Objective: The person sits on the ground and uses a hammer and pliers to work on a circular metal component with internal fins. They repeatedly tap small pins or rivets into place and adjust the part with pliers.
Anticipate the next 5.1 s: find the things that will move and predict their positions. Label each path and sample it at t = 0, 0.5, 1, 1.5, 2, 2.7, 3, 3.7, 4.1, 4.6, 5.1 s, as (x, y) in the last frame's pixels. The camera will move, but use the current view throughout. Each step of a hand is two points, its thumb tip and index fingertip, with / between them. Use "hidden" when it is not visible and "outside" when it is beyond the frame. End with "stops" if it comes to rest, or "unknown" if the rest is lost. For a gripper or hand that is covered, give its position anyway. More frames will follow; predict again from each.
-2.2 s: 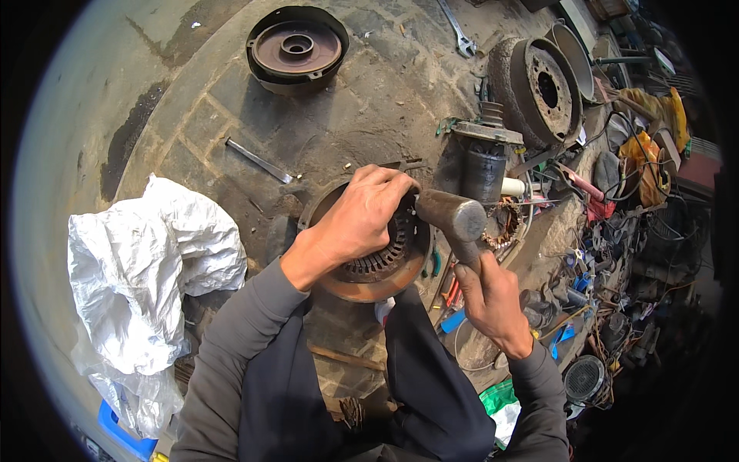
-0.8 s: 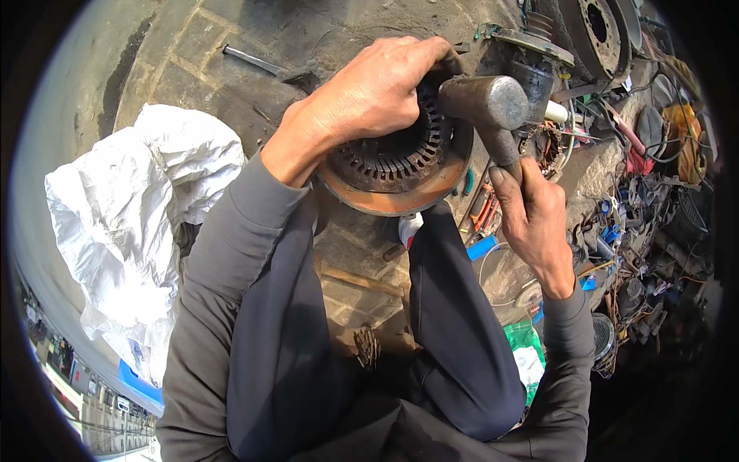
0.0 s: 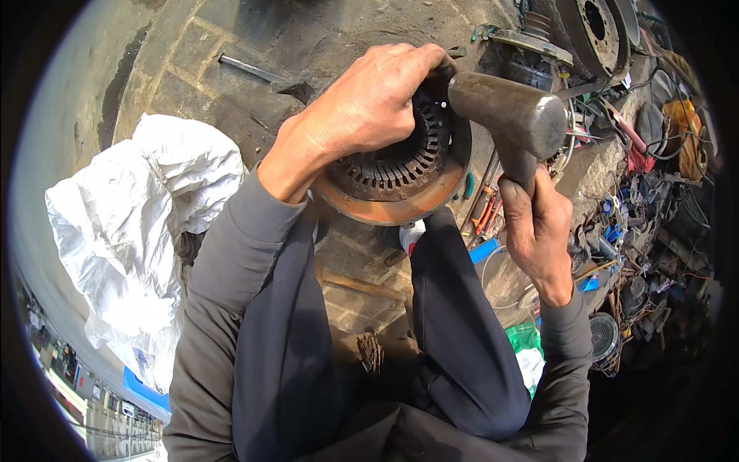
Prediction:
small steel sledge hammer with wooden handle: (514, 141) (478, 134) (517, 138) (457, 129) (461, 127) (469, 124) stops
rusty round motor housing with slotted stator: (389, 147) (389, 146) (391, 139) (393, 132) (378, 141) (392, 119) (398, 113) (386, 115) (390, 114) (395, 114) (409, 106)
green-handled long-nose pliers: (466, 185) (466, 185) (466, 185) hidden hidden hidden hidden hidden (468, 203) (477, 209) (471, 203)
left hand: (399, 82)/(447, 67) (399, 84)/(446, 67) (396, 85)/(447, 67) (369, 80)/(403, 48) (271, 129)/(273, 103) (393, 30)/(384, 12) (399, 33)/(396, 14) (385, 25)/(389, 17) (390, 23)/(393, 17) (391, 28)/(396, 17) (396, 50)/(408, 20)
right hand: (497, 180)/(505, 176) (480, 178)/(494, 176) (504, 167)/(495, 184) (455, 144)/(461, 155) (462, 44)/(442, 36) (490, 133)/(490, 115) (491, 148)/(489, 137) (447, 190)/(467, 179) (467, 208)/(470, 207) (480, 218)/(467, 218) (483, 216)/(472, 223)

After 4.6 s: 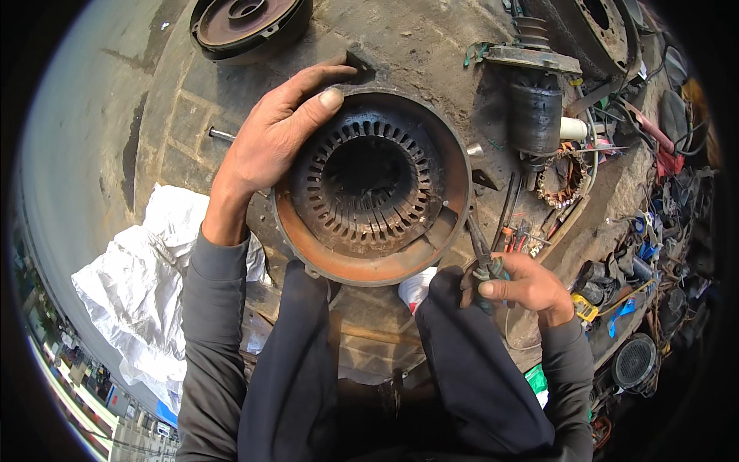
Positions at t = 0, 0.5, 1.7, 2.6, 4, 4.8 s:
green-handled long-nose pliers: (486, 264) (480, 261) (461, 250) (451, 264) (414, 268) (485, 241)
long thin metal pin: (440, 202) (440, 202) (424, 195) (426, 199) (396, 216) (398, 171)
left hand: (337, 96)/(352, 73) (338, 131)/(342, 89) (441, 258)/(440, 235) (418, 208)/(433, 190) (417, 211)/(427, 202) (409, 173)/(408, 163)
right hand: (479, 286)/(468, 283) (478, 289)/(470, 293) (452, 282)/(448, 275) (441, 291)/(434, 290) (423, 303)/(425, 289) (475, 243)/(480, 244)

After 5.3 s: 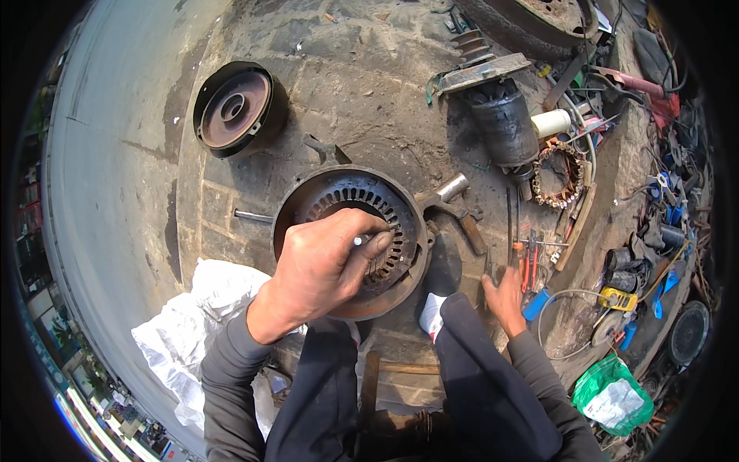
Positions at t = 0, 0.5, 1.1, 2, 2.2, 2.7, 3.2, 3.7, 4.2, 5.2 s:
small steel sledge hammer with wooden handle: (457, 208) (457, 208) (458, 210) (454, 202) (455, 204) (510, 222) (424, 261) (440, 306) (442, 337) (439, 308)
rusty round motor housing with slotted stator: (350, 241) (350, 241) (350, 241) (350, 241) (350, 241) (349, 242) (339, 260) stops
green-handled long-nose pliers: (492, 270) hidden hidden (481, 284) stops
long thin metal pin: (372, 236) (384, 241) (388, 258) (400, 240) (396, 240) (411, 244) stops
left hand: (383, 240)/(381, 228) (392, 242)/(392, 231) (377, 257)/(392, 246) (381, 244)/(400, 230) (379, 244)/(397, 229) (330, 155)/(317, 126) (336, 188)/(330, 150) stops
right hand: (488, 277)/(503, 270) (479, 246)/(493, 238) (466, 241)/(480, 226) (452, 243)/(458, 238) (451, 236)/(449, 234) (505, 256)/(510, 254) (481, 293)/(492, 274) (491, 315)/(491, 296) (483, 315)/(480, 292) (477, 306)/(473, 285)

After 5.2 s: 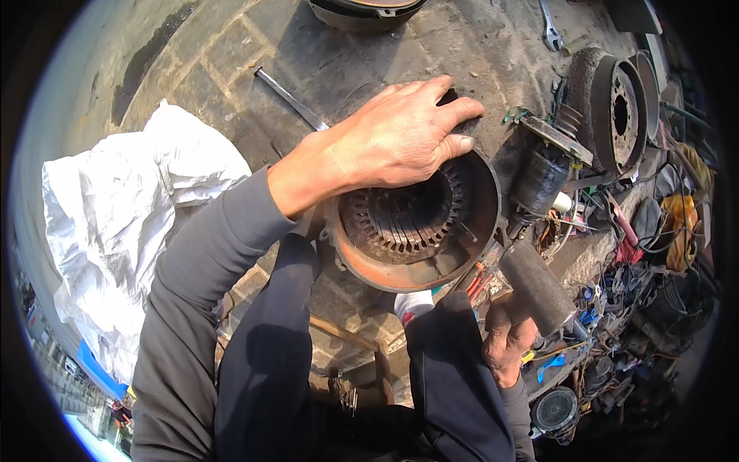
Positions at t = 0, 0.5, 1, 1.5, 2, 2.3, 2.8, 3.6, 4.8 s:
small steel sledge hammer with wooden handle: (531, 300) (529, 261) (464, 231) (460, 225) (460, 227) (461, 227) (461, 227) (469, 232) (590, 294)
rusty round motor housing with slotted stator: (413, 210) (428, 202) (444, 198) (444, 198) (444, 198) (444, 198) (444, 198) (444, 198) (433, 194)
long thin metal pin: (466, 230) (466, 230) (475, 231) (485, 232) (519, 207) (502, 191) (495, 209) hidden hidden
left hand: (465, 143)/(475, 104) (467, 133)/(473, 92) (452, 191)/(484, 171) (479, 213)/(496, 214) (508, 191)/(518, 192) (498, 187)/(507, 185) (483, 204)/(503, 199) (487, 226)/(506, 215) (492, 214)/(498, 206)
right hand: (491, 304)/(498, 287) (510, 284)/(493, 293) (457, 239)/(453, 249) (446, 237)/(442, 245) (447, 238)/(443, 246) (449, 239)/(444, 248) (449, 239)/(445, 247) (458, 245)/(451, 253) (551, 304)/(545, 294)

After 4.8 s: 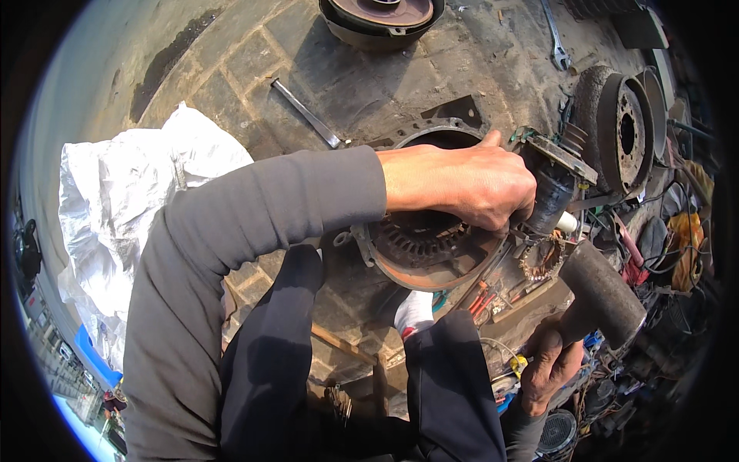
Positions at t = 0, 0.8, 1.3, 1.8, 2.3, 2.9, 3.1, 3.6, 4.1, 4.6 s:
small steel sledge hammer with wooden handle: (589, 310) (603, 310) (542, 273) (546, 277) (565, 284) (586, 360) (543, 274) (591, 317) (580, 337) (523, 263)
rusty round motor housing with slotted stator: (435, 208) (435, 209) (434, 210) (424, 216) stops
left hand: (492, 229)/(499, 221) (509, 204)/(513, 193) (504, 180)/(490, 168) (490, 189)/(485, 179) (491, 186)/(481, 175) (490, 190)/(487, 176) (491, 184)/(482, 173) (485, 190)/(489, 176) (487, 184)/(481, 172) (487, 182)/(482, 172)
right hand: (548, 319)/(543, 310) (557, 325)/(546, 312) (533, 315)/(531, 311) (522, 312)/(522, 311) (533, 323)/(530, 319) (536, 344)/(533, 330) (522, 312)/(522, 309) (540, 333)/(530, 329) (530, 332)/(524, 320) (508, 295)/(507, 297)

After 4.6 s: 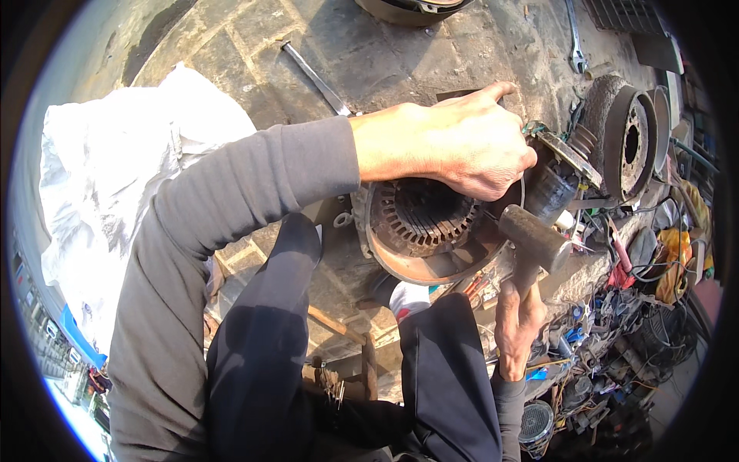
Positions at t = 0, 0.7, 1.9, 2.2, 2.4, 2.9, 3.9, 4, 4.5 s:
small steel sledge hammer with wooden handle: (529, 256) (520, 258) (532, 263) (504, 252) (479, 239) (475, 236) (472, 238) stops
long thin metal pin: (491, 216) (491, 216) (491, 216) (491, 216) hidden hidden (505, 219) stops
left hand: (507, 174)/(502, 162) (505, 173)/(501, 161) (506, 167)/(514, 151) (477, 203)/(503, 194) (464, 203)/(480, 198) (481, 204)/(501, 210) (489, 215)/(494, 215) (490, 214)/(496, 213) (479, 213)/(502, 206)
right hand: (513, 286)/(510, 288) (505, 290)/(508, 281) (492, 284)/(478, 299) (453, 264)/(451, 274) (434, 246)/(434, 253) (427, 241)/(425, 248) (435, 245)/(428, 251) (440, 249)/(435, 255) (428, 273)/(440, 274)

